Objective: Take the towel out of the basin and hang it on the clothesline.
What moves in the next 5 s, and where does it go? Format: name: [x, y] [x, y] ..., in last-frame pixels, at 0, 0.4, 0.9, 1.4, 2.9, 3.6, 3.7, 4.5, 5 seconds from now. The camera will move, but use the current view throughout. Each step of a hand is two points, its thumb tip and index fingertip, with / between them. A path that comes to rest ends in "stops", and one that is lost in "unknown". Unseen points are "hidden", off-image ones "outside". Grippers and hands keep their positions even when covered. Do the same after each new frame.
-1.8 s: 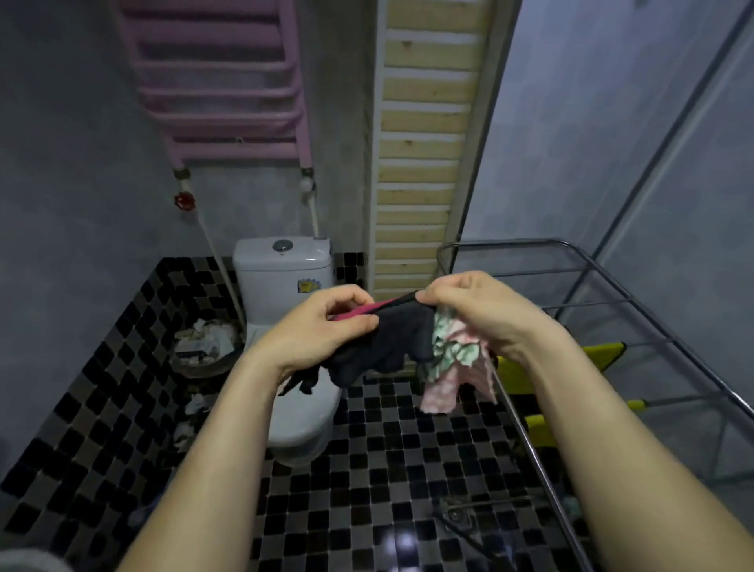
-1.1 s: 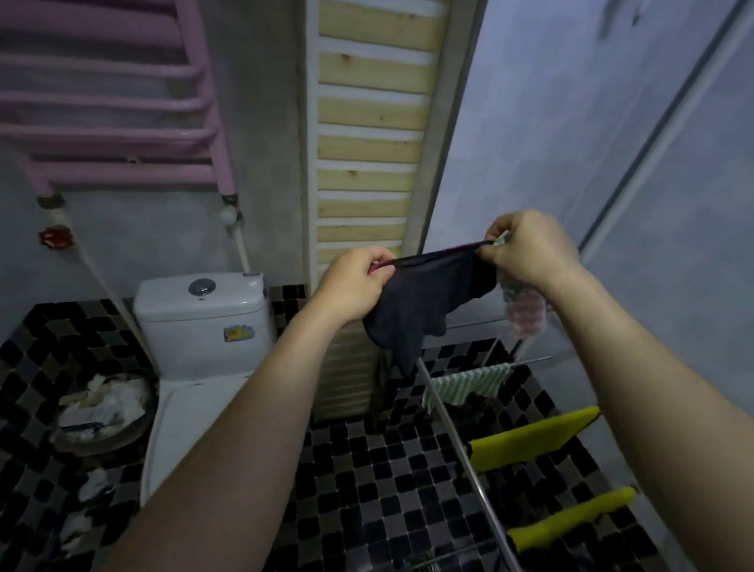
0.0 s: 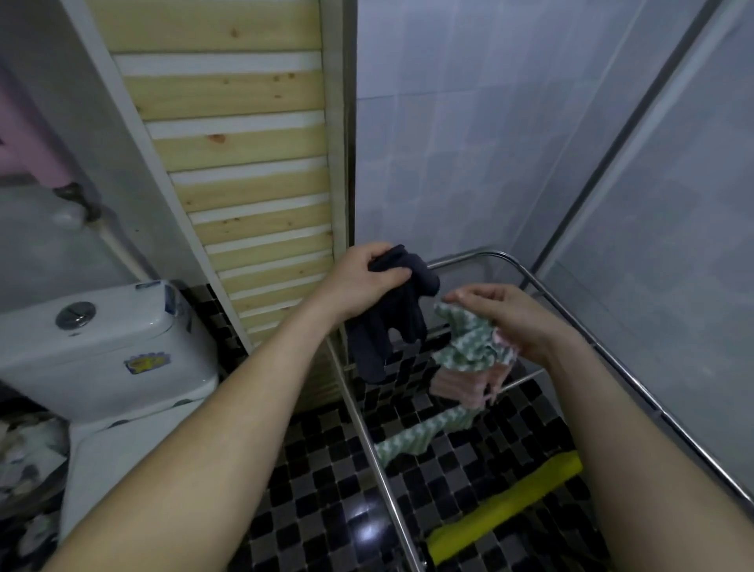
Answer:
black and magenta towel: [389, 309] [401, 301] [400, 293] [405, 372] [403, 358] [397, 361] [392, 366] stops
pink striped towel: [469, 383] [449, 381] [496, 320] hidden [497, 389] [480, 378] [478, 375] [472, 375] [433, 416]
green striped towel: [469, 340] [438, 350] [479, 297] [473, 390] [462, 366] [457, 359] [454, 359] [470, 323] [389, 343]
left hand: [410, 266]/[412, 266] [426, 265]/[433, 264] [373, 265]/[377, 246] [355, 381]/[388, 375] [357, 355]/[351, 354] [357, 354]/[355, 355] [350, 350]/[349, 355] [466, 319]/[442, 263] [367, 280]/[373, 299]
right hand: [449, 298]/[438, 302] [416, 323]/[404, 303] [459, 268]/[470, 271] [461, 374]/[460, 376] [454, 335]/[461, 345] [445, 328]/[458, 341] [444, 330]/[454, 340] [502, 302]/[479, 292] [451, 347]/[436, 324]

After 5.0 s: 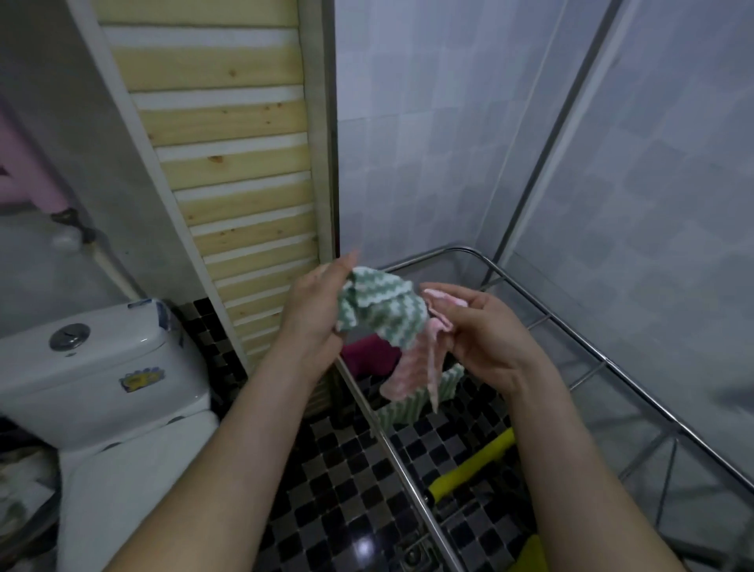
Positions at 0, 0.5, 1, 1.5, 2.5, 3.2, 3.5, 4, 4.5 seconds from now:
pink striped towel: [422, 360] [448, 328] [493, 299] [526, 309] [528, 308] [522, 325] [509, 350] [515, 344] [523, 314]
green striped towel: [383, 304] [409, 317] [439, 293] [475, 288] [497, 314] [490, 354] [484, 348] [474, 335] [462, 320]
left hand: [361, 258]/[367, 271] [440, 330]/[432, 320] [490, 265]/[479, 279] [512, 280]/[504, 278] [505, 320]/[502, 310] [497, 348]/[489, 350] [484, 346]/[472, 350] [482, 341]/[473, 350] [461, 304]/[459, 288]
right hand: [430, 303]/[417, 290] [464, 269]/[439, 283] [533, 279]/[524, 278] [515, 283]/[511, 265] [557, 304]/[546, 303] [553, 329]/[555, 334] [536, 318]/[537, 329] [548, 312]/[551, 317] [509, 293]/[489, 299]

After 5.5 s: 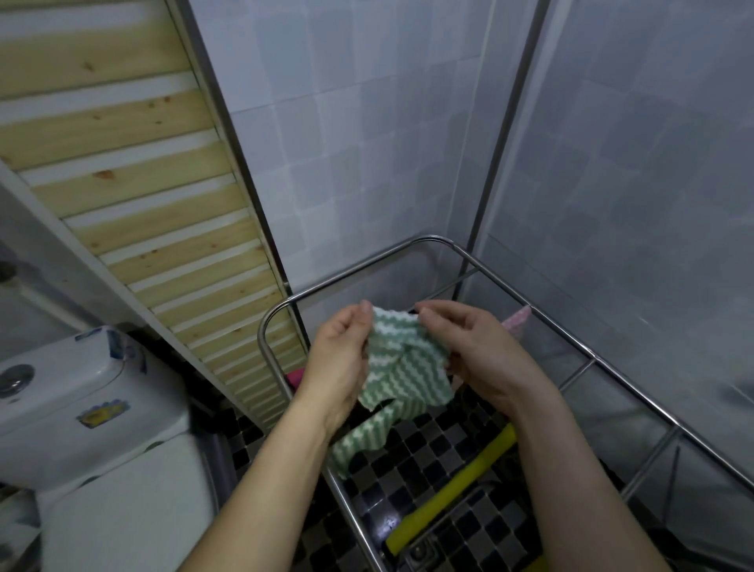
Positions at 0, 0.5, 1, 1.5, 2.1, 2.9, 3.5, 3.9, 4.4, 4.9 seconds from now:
green striped towel: [404, 360] [409, 316] [416, 237] [449, 299] [439, 303] [434, 297] [427, 316] stops
green striped towel: [371, 433] [371, 433] [371, 433] [371, 433] [371, 433] [371, 433] [371, 433] [364, 436] [350, 459] [365, 458]
left hand: [374, 306]/[393, 320] [353, 274]/[366, 280] [369, 218]/[375, 215] [425, 322]/[411, 340] [411, 309]/[410, 307] [406, 300]/[405, 304] [378, 383]/[376, 384] [340, 441]/[344, 435] [303, 482]/[313, 462] outside
right hand: [414, 314]/[406, 314] [470, 281]/[471, 287] [469, 202]/[467, 203] [499, 293]/[500, 294] [469, 276]/[464, 271] [473, 287]/[463, 286] [428, 315]/[422, 315] [394, 407]/[393, 421] [367, 441]/[360, 404] outside

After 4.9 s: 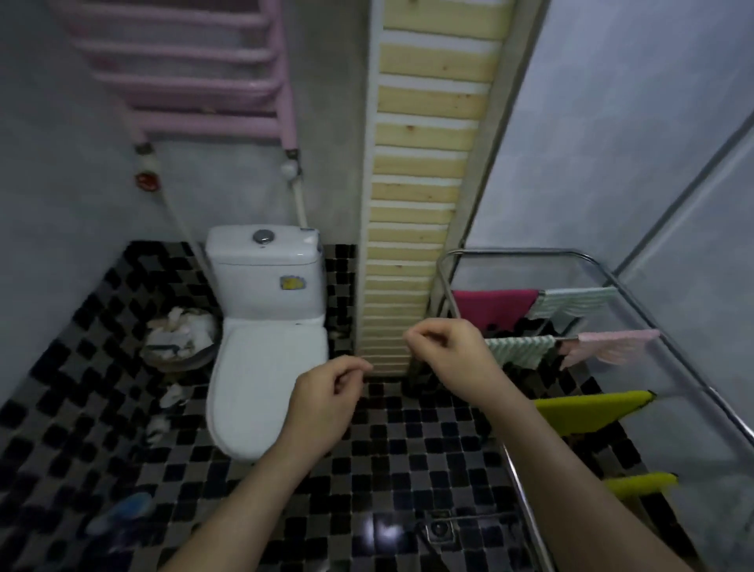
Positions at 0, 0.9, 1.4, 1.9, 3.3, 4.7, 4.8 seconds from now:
left hand: [358, 370]/[376, 369] outside outside outside unknown
right hand: [406, 332]/[401, 349] outside outside outside unknown

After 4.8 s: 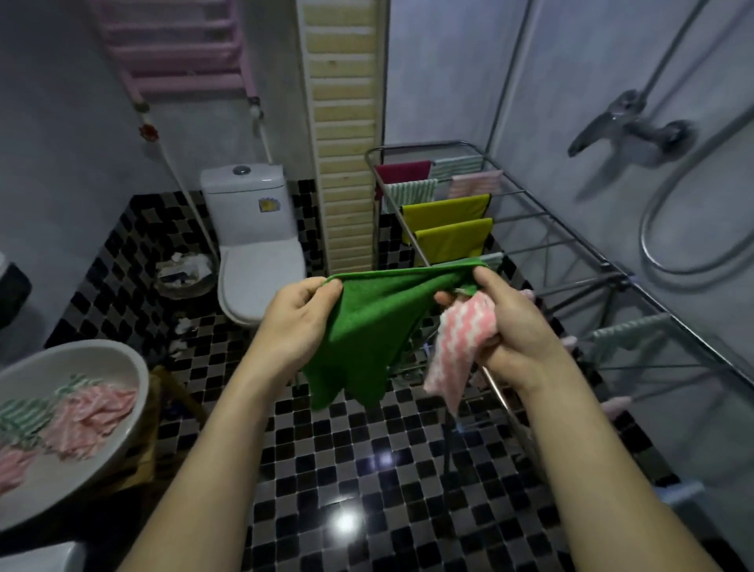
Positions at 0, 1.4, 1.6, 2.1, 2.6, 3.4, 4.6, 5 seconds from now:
solid green towel: [368, 330] outside outside outside outside outside outside outside
pink striped towel: [459, 348] outside outside outside outside outside outside outside
left hand: [340, 275]/[356, 303] outside outside outside [699, 392]/[712, 381] outside [697, 476]/[685, 472] [712, 484]/[712, 483]
right hand: [465, 267]/[442, 271] outside outside outside outside outside outside outside

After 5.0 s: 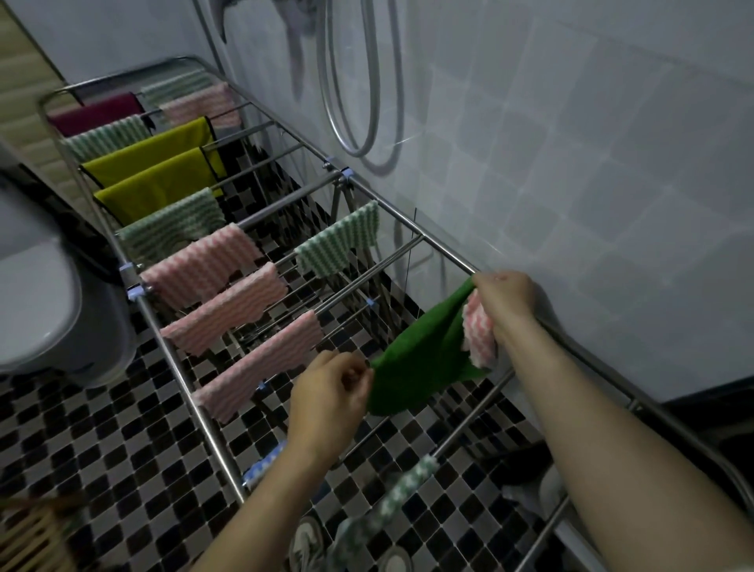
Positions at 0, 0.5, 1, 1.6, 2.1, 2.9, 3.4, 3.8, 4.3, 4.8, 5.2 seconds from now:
solid green towel: [426, 351] [423, 339] [439, 320] [415, 339] [417, 352] [457, 371] stops
pink striped towel: [477, 330] [497, 336] [397, 345] [371, 393] [373, 406] [384, 454] [369, 457] [428, 472] [479, 466] [468, 394] [487, 412]
left hand: [370, 371]/[371, 370] [367, 374]/[368, 364] [357, 374]/[363, 371] [354, 363]/[352, 352] [345, 374]/[350, 379] [384, 417]/[398, 417] [343, 386]/[354, 416] [359, 369]/[371, 401] [456, 377]/[470, 360] [478, 334]/[491, 323] [468, 371]/[467, 327]
right hand: [478, 284]/[472, 294] [484, 272]/[478, 267] [372, 362]/[387, 360] [373, 379]/[380, 388] [370, 400]/[374, 405] [416, 385]/[389, 374] [395, 468]/[389, 453] [514, 446]/[504, 447] [580, 461]/[580, 467] [534, 365]/[531, 382] [522, 355]/[526, 368]

